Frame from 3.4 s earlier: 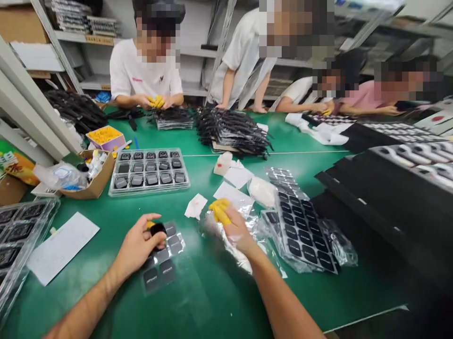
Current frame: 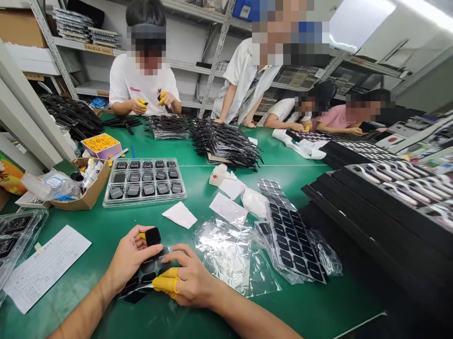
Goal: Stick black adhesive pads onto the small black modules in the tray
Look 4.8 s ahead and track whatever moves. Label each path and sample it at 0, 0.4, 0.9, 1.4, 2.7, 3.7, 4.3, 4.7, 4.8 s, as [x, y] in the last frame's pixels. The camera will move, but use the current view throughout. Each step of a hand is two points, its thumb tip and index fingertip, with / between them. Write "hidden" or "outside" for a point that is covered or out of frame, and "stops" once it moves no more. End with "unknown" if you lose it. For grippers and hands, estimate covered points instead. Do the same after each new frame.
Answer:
small black module: [153, 236] [152, 235] [150, 234] [151, 234] [159, 245] stops
clear backing sheet with black pads: [144, 278] [145, 277] [144, 283] [146, 280] [153, 291] stops
black adhesive pad: hidden [150, 290] hidden hidden [181, 237] [161, 248] stops
black adhesive pad: [134, 295] [134, 296] [137, 307] [138, 300] [140, 310] stops
left hand: [163, 247]/[155, 234] [162, 244]/[153, 230] [162, 243]/[153, 229] [162, 245]/[154, 229] [165, 254]/[164, 235] [168, 261]/[165, 239] stops
right hand: [166, 283]/[154, 294] [168, 284]/[155, 294] [163, 296]/[150, 294] [161, 284]/[146, 287] [178, 236]/[181, 233] [163, 244]/[169, 240] [164, 242]/[169, 239] [169, 253]/[164, 232] [169, 254]/[163, 232]

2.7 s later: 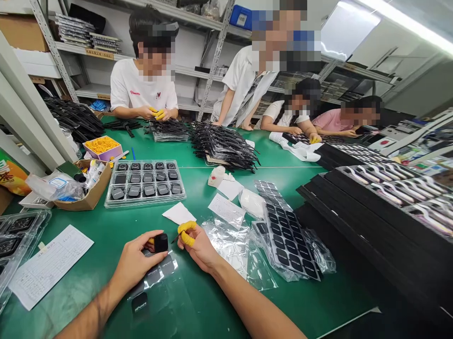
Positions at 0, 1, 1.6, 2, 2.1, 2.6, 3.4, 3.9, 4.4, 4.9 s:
small black module: [161, 243] [163, 247] [163, 247] [161, 244] [162, 245] [142, 196] [123, 180] stops
small black module: [122, 167] [122, 167] [122, 167] [122, 167] [122, 167] [122, 167] [125, 168] [150, 193] [161, 269] [160, 262]
black adhesive pad: [182, 235] [161, 247] [162, 247] [161, 243] [162, 244] [142, 196] [123, 180] stops
left hand: [166, 252]/[165, 234] [169, 259]/[166, 238] [170, 258]/[166, 239] [168, 256]/[163, 237] [169, 256]/[163, 238] [148, 203]/[143, 189] [127, 173]/[126, 164] [154, 191]/[151, 191] [170, 274]/[173, 254] [167, 261]/[166, 253]
right hand: [179, 234]/[181, 232] [165, 242]/[170, 239] [166, 241]/[170, 238] [170, 251]/[165, 231] [170, 252]/[164, 231] [155, 273]/[151, 255] [159, 266]/[154, 254] [182, 241]/[180, 227] [185, 252]/[181, 256] [191, 238]/[188, 245]

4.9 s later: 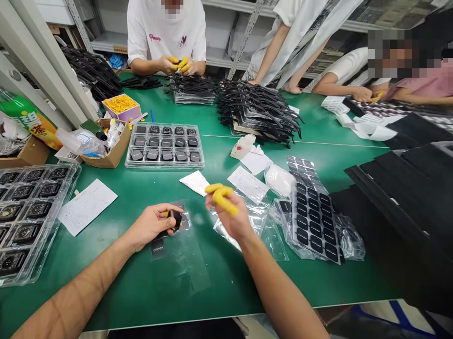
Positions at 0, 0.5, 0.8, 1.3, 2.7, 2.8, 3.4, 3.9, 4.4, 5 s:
small black module: [174, 219] [171, 208] [170, 211] [170, 210] [157, 207] [155, 207] [158, 205] [173, 209] stops
white wiping cloth: [195, 183] [198, 188] [180, 203] [179, 204] [209, 186] stops
clear backing sheet with black pads: [171, 240] [171, 240] [171, 240] [171, 240] [171, 240] [164, 236] [158, 232] [171, 230] stops
black adhesive pad: [158, 249] [158, 249] [158, 249] [158, 249] [158, 249] [157, 246] [159, 254] [177, 210] stops
left hand: [181, 219]/[180, 213] [181, 219]/[176, 199] [179, 224]/[178, 203] [178, 223]/[178, 205] [174, 215]/[171, 199] [173, 214]/[171, 200] [174, 214]/[172, 197] [179, 223]/[178, 205] stops
right hand: [206, 203]/[203, 209] [195, 192]/[198, 193] [177, 211]/[175, 208] [176, 209]/[175, 208] [162, 248]/[163, 227] [159, 250]/[158, 230] [172, 244]/[168, 250] [180, 209]/[185, 204] stops

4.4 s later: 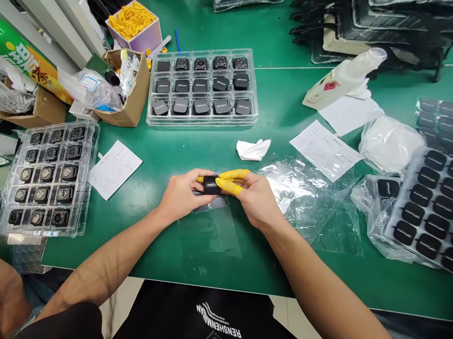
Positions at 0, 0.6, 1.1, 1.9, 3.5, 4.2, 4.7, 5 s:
small black module: [211, 186] [212, 185] [212, 185] [211, 182] hidden [160, 65] stops
small black module: [182, 64] [182, 64] [182, 64] [182, 64] hidden [205, 178] stops
white wiping cloth: [253, 150] [253, 150] [253, 150] [253, 150] [253, 150] [253, 150] [224, 171] [206, 181]
black adhesive pad: [212, 186] [212, 185] [212, 185] [211, 181] hidden [160, 65] stops
right hand: [215, 185]/[220, 179] [215, 184]/[220, 179] [216, 184]/[221, 178] [216, 188]/[224, 168] [211, 197]/[202, 188] [280, 175]/[271, 178] [224, 171]/[226, 170] [206, 178]/[207, 178]

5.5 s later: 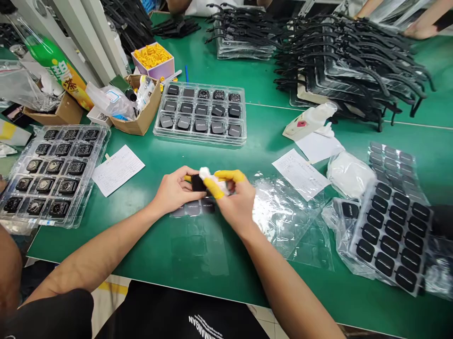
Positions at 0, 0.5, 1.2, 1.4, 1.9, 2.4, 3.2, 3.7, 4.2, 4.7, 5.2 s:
small black module: [198, 183] [192, 174] [192, 179] [201, 186] [203, 189] [203, 189] [202, 186] [197, 175] [189, 81] [188, 84] [188, 86]
small black module: [204, 94] [204, 94] [204, 94] [204, 94] [204, 94] [204, 94] [204, 94] [204, 94] [204, 94] [207, 85] [213, 186]
white wiping cloth: [212, 180] [245, 152] stops
clear backing sheet with black pads: [193, 215] [192, 204] [192, 205] [194, 213] stops
black adhesive pad: [206, 201] [206, 199] [207, 218] [217, 189] [205, 189] [204, 189] [202, 186] [196, 175] [189, 82] [188, 84] [188, 86]
left hand: [206, 196]/[198, 177] [204, 189]/[194, 170] [205, 190]/[196, 176] [209, 201]/[206, 178] [208, 203]/[209, 180] [208, 203]/[209, 180] [208, 201]/[206, 179] [204, 189]/[199, 169] [194, 94]/[187, 73] [218, 88]/[214, 90] [218, 196]/[210, 189]
right hand: [205, 173]/[209, 174] [208, 205]/[210, 189] [223, 212]/[217, 218] [223, 191]/[225, 187] [208, 186]/[212, 183] [207, 187]/[211, 183] [204, 201]/[207, 178] [210, 192]/[212, 171] [198, 200]/[194, 186] [210, 194]/[203, 182] [224, 187]/[218, 179]

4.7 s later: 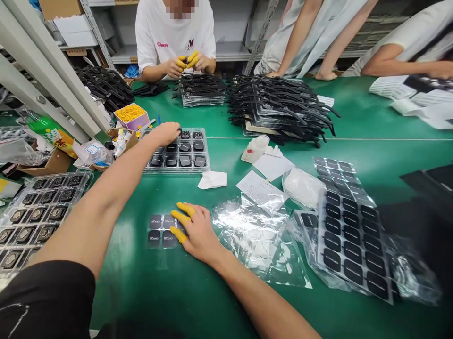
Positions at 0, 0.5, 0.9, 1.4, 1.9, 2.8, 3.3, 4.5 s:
small black module: [174, 135] [179, 218] [176, 223] [177, 226] [163, 208] [171, 219] [157, 205] [177, 224]
white wiping cloth: [212, 180] [212, 180] [212, 180] [212, 180] [208, 180] [178, 219] [203, 198] [203, 198]
clear backing sheet with black pads: [168, 235] [168, 235] [168, 235] [168, 235] [168, 235] [168, 235] [162, 236] [175, 252]
black adhesive pad: [168, 239] [168, 239] [168, 239] [168, 239] [168, 239] [168, 239] [170, 235] [183, 226]
left hand: [182, 136]/[181, 137] [181, 228]/[178, 221] [181, 243]/[173, 217] [181, 240]/[178, 217] [167, 205]/[167, 197] [180, 232]/[176, 213] [169, 212]/[162, 201] [183, 240]/[184, 216]
right hand: [179, 226]/[172, 215] [190, 217]/[184, 211] [180, 221]/[183, 217] [191, 217]/[199, 212] [214, 188]/[218, 188] [178, 211]/[179, 211] [168, 238]/[170, 225] [178, 220]/[185, 218]

